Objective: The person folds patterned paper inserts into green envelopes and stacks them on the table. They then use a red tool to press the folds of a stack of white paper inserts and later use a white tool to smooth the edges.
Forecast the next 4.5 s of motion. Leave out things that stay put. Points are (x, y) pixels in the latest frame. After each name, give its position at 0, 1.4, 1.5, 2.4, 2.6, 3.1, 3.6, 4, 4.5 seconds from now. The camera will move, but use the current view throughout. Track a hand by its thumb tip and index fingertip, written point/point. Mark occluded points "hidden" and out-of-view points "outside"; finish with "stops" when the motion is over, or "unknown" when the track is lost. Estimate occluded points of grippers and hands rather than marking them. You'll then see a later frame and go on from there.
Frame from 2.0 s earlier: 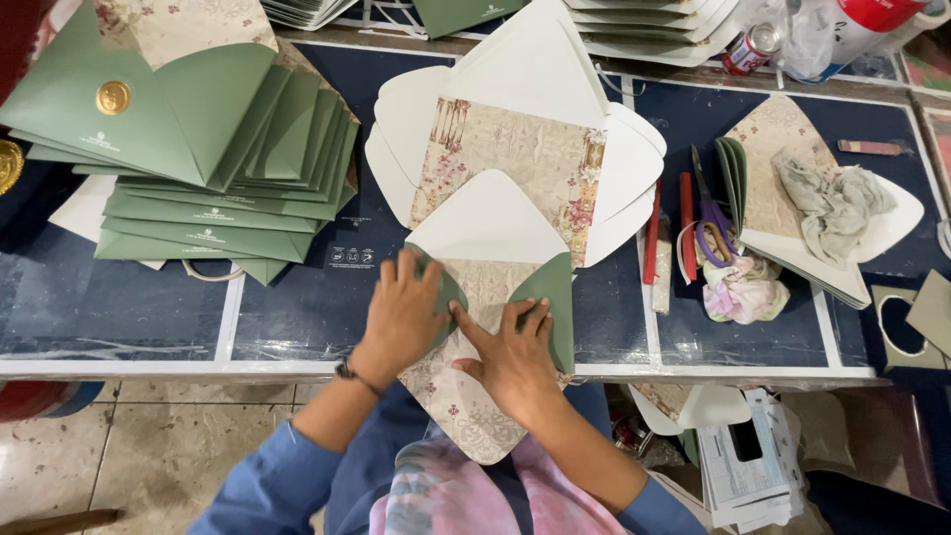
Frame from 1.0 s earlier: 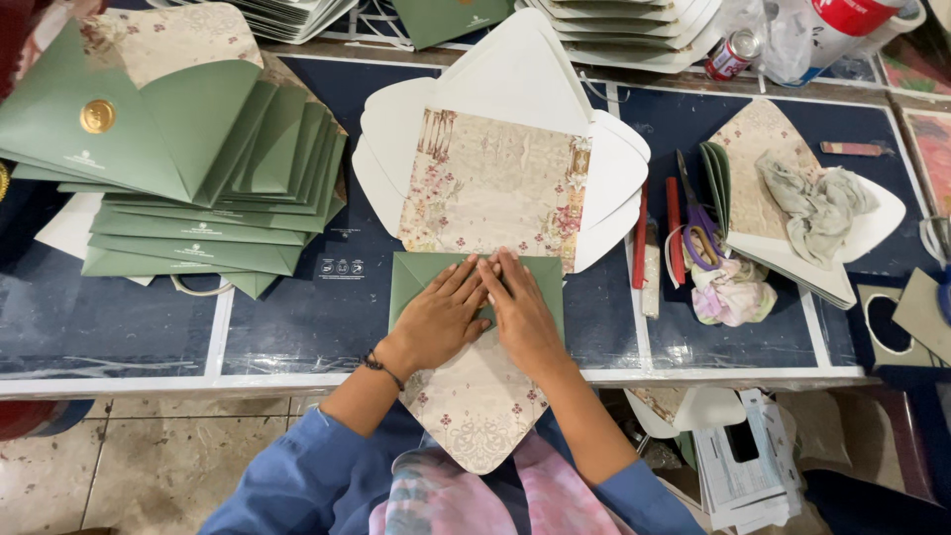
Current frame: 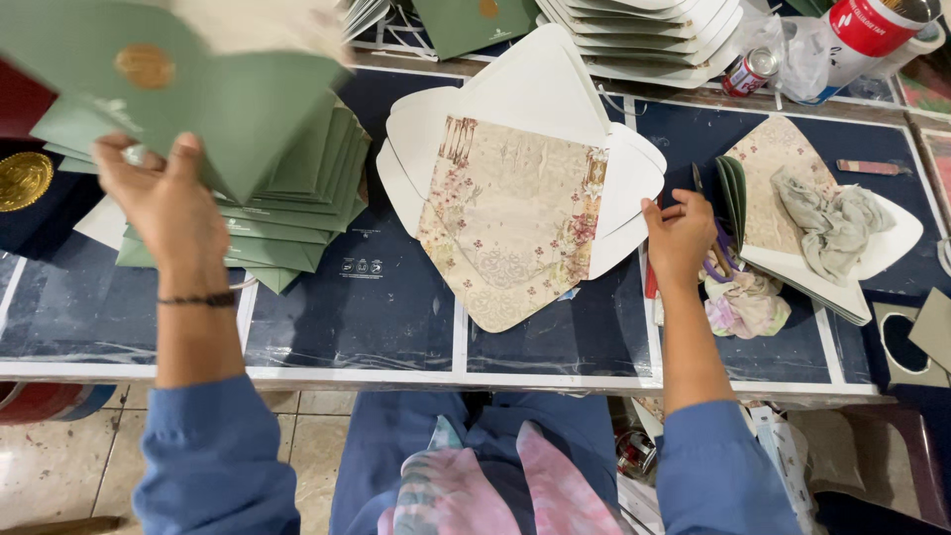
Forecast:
green envelope with floral lining and gold seal: (186, 82) (166, 111) stops
green envelope with floral lining and gold seal: (513, 201) (494, 327) stops
left hand: (190, 141)/(137, 138) (438, 273)/(418, 248) (438, 273)/(414, 251) (413, 284)/(412, 258) (375, 309)/(356, 271) (475, 339)/(450, 290) (457, 342)/(451, 295) (459, 344)/(447, 290) (468, 258)/(449, 210)
right hand: (649, 200)/(672, 194) (575, 287)/(583, 265) (577, 286)/(583, 268) (581, 293)/(580, 273) (615, 316)/(660, 281) (523, 343)/(547, 310) (524, 346)/(545, 312) (485, 353)/(500, 309) (460, 374)/(469, 320)

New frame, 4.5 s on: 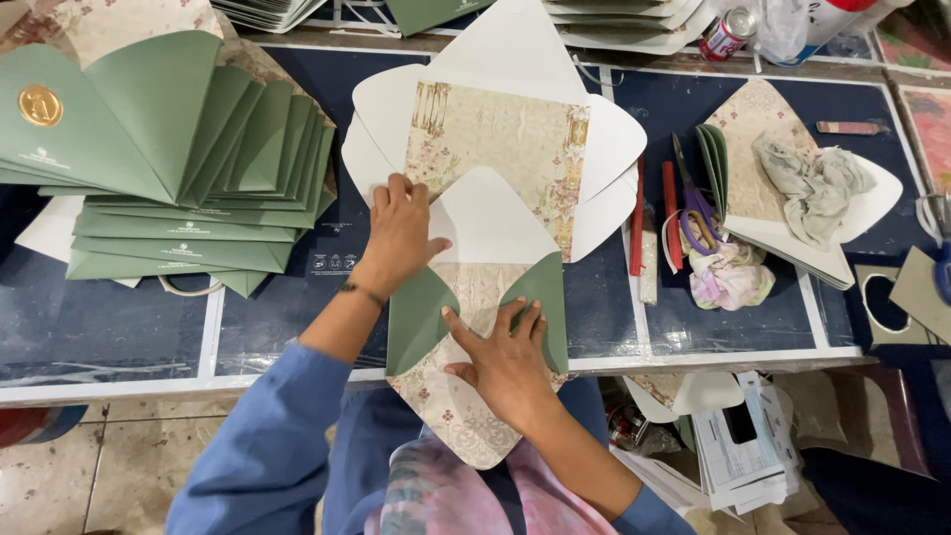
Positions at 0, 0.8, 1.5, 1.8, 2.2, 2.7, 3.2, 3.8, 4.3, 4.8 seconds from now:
green envelope with floral lining and gold seal: (101, 107) (101, 107) (101, 107) (101, 107) (101, 107) (122, 99) (162, 135) (183, 142) (188, 142) (192, 142)
green envelope with floral lining and gold seal: (475, 321) (477, 329) (288, 102) (93, 91) (430, 145) (622, 206) (638, 227) (631, 232) (619, 229) (594, 245)
left hand: (446, 246)/(423, 197) (480, 309)/(474, 254) (226, 156)/(192, 159) (67, 128)/(9, 138) (357, 220)/(336, 200) (56, 95)/(3, 38) (149, 149)/(100, 116) (197, 147)/(129, 125) (241, 149)/(132, 131) (182, 141)/(160, 131)
right hand: (444, 367)/(450, 310) (478, 316)/(498, 262) (653, 204)/(651, 191) (636, 141)/(658, 136) (477, 212)/(495, 167) (651, 274)/(662, 244) (664, 292)/(673, 270) (658, 296)/(668, 276) (650, 292)/(653, 282) (633, 302)/(639, 295)

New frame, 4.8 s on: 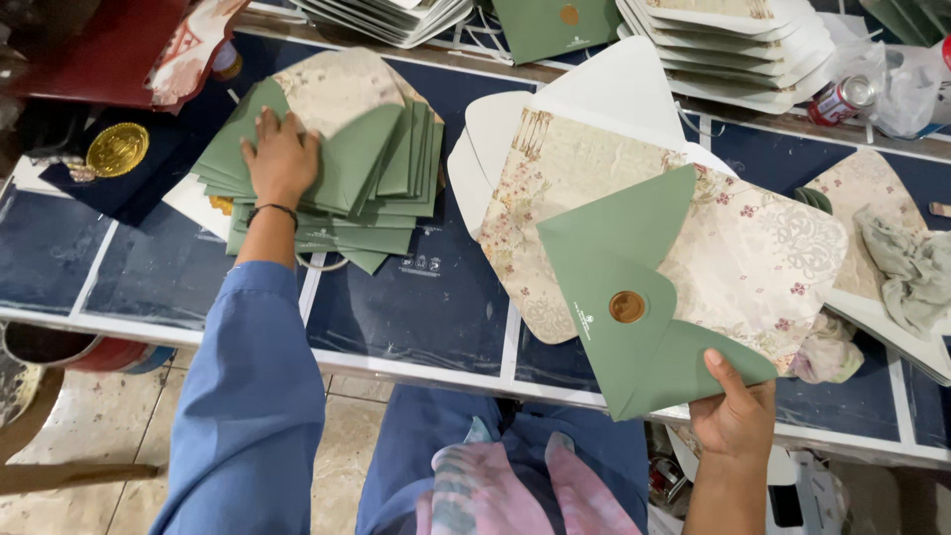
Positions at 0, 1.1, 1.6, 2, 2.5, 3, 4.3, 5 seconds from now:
green envelope with floral lining and gold seal: (676, 290) (292, 47) (292, 86) stops
green envelope with floral lining and gold seal: (580, 186) (582, 199) (578, 210) (535, 336) (536, 341) stops
left hand: (312, 132)/(293, 121) (216, 71)/(199, 63) (427, 186)/(434, 160) (504, 292)/(488, 238) (499, 294)/(477, 254) (494, 294)/(475, 255) (458, 303)/(467, 266) (531, 360)/(507, 300)
right hand: (712, 354)/(719, 348) (734, 201)/(760, 195) (728, 240)/(730, 237) (684, 379)/(698, 375) (630, 312)/(645, 295) (631, 313)/(644, 297) (632, 333)/(646, 301) (574, 357)/(602, 322)

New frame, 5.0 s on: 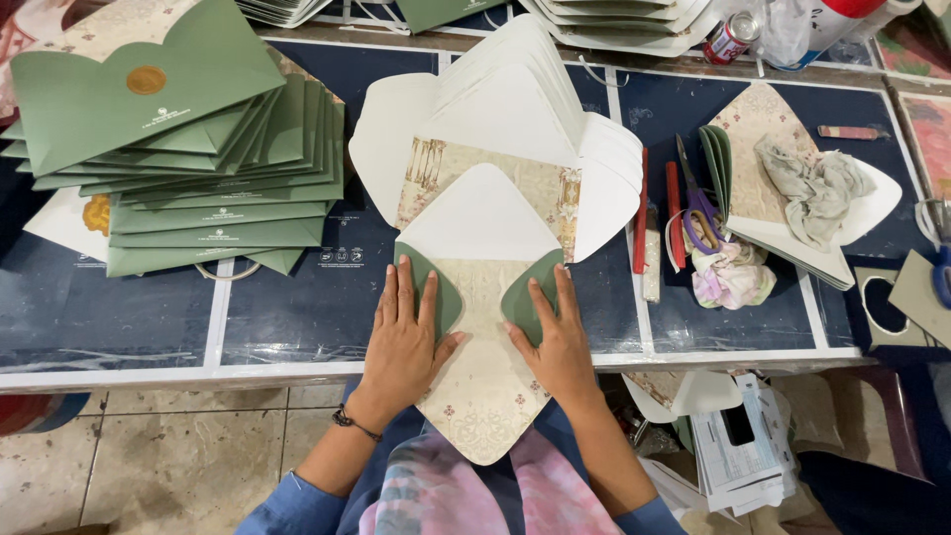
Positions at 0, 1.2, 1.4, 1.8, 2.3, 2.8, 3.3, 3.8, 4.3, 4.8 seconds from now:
green envelope with floral lining and gold seal: (481, 318) (478, 317) (478, 321) (479, 325) (482, 325) (482, 342) (142, 95) (118, 85) (116, 69) (116, 69)
left hand: (465, 333)/(433, 276) (449, 251)/(428, 192) (468, 260)/(470, 219) (485, 310)/(507, 272) (467, 307)/(437, 254) (457, 303)/(445, 253) (162, 133)/(42, 167) (98, 113)/(100, 117) (475, 166)/(478, 120) (525, 177)/(514, 127)
right hand: (507, 323)/(530, 283) (448, 366)/(451, 305) (449, 365)/(451, 305) (484, 368)/(471, 334) (487, 298)/(515, 247) (589, 297)/(594, 263) (602, 288)/(604, 266) (595, 271)/(601, 261) (624, 146)/(625, 151) (592, 172)/(600, 165)

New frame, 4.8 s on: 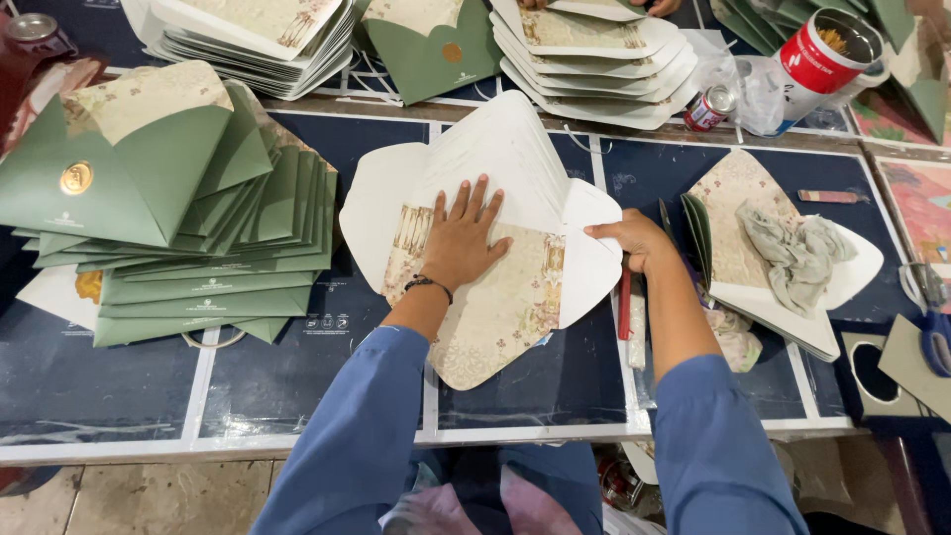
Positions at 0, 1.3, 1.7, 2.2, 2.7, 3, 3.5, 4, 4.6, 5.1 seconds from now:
stack of unfolded white envelopes with floral lining: (483, 241) (474, 258) (470, 262) (469, 272) (471, 283) (470, 283) (468, 289) (466, 295) (469, 299) (470, 309)
long red folding tool: (624, 294) (646, 233) (541, 188) (544, 216) (548, 230) (516, 307) (510, 308) (526, 317) (465, 199) (458, 208)
left hand: (510, 243)/(500, 194) (514, 271)/(492, 216) (513, 270)/(491, 217) (511, 283)/(489, 229) (511, 296)/(488, 241) (506, 309)/(486, 252) (509, 315)/(486, 260) (505, 328)/(484, 268) (505, 331)/(487, 273) (508, 350)/(491, 288)
right hand: (577, 237)/(586, 228) (654, 266)/(668, 259) (548, 209)/(545, 192) (547, 228)/(540, 203) (547, 233)/(547, 210) (516, 335)/(515, 295) (509, 329)/(507, 292) (521, 316)/(522, 282) (466, 195)/(463, 180) (464, 206)/(456, 184)

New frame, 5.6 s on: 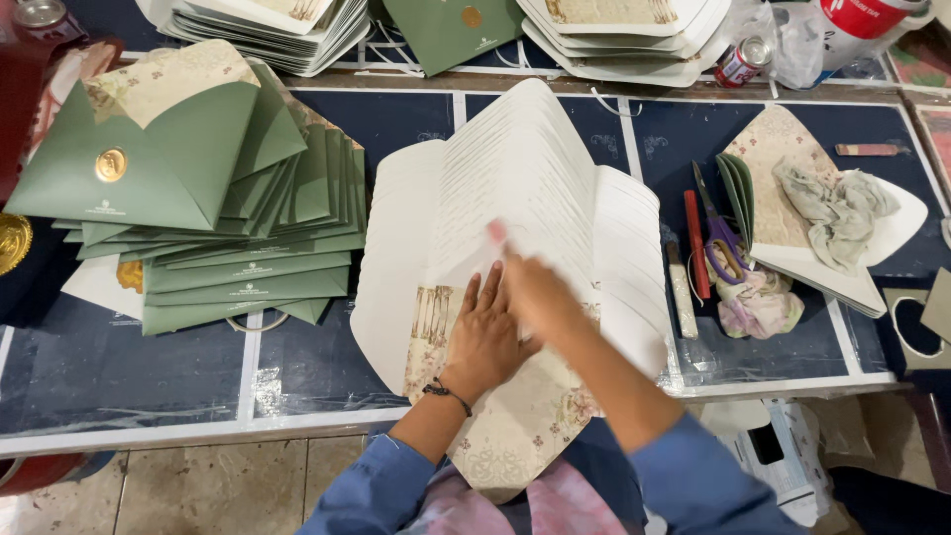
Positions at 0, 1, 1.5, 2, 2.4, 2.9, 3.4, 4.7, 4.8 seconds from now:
long red folding tool: (520, 270) (566, 349) (565, 357) (571, 357) (572, 245) (559, 239) (555, 237) (608, 181) (617, 191)
left hand: (544, 340)/(517, 290) (548, 346)/(524, 282) (546, 354)/(525, 289) (549, 356)/(524, 291) (548, 355)/(523, 289) (545, 351)/(522, 286) (526, 334)/(519, 278) (539, 260)/(521, 206) (541, 261)/(527, 215)
right hand: (517, 296)/(507, 242) (571, 382)/(562, 335) (566, 391)/(561, 343) (579, 387)/(565, 338) (565, 276)/(576, 269) (561, 267)/(565, 260) (559, 264)/(566, 256) (596, 187)/(600, 166) (596, 197)/(609, 180)

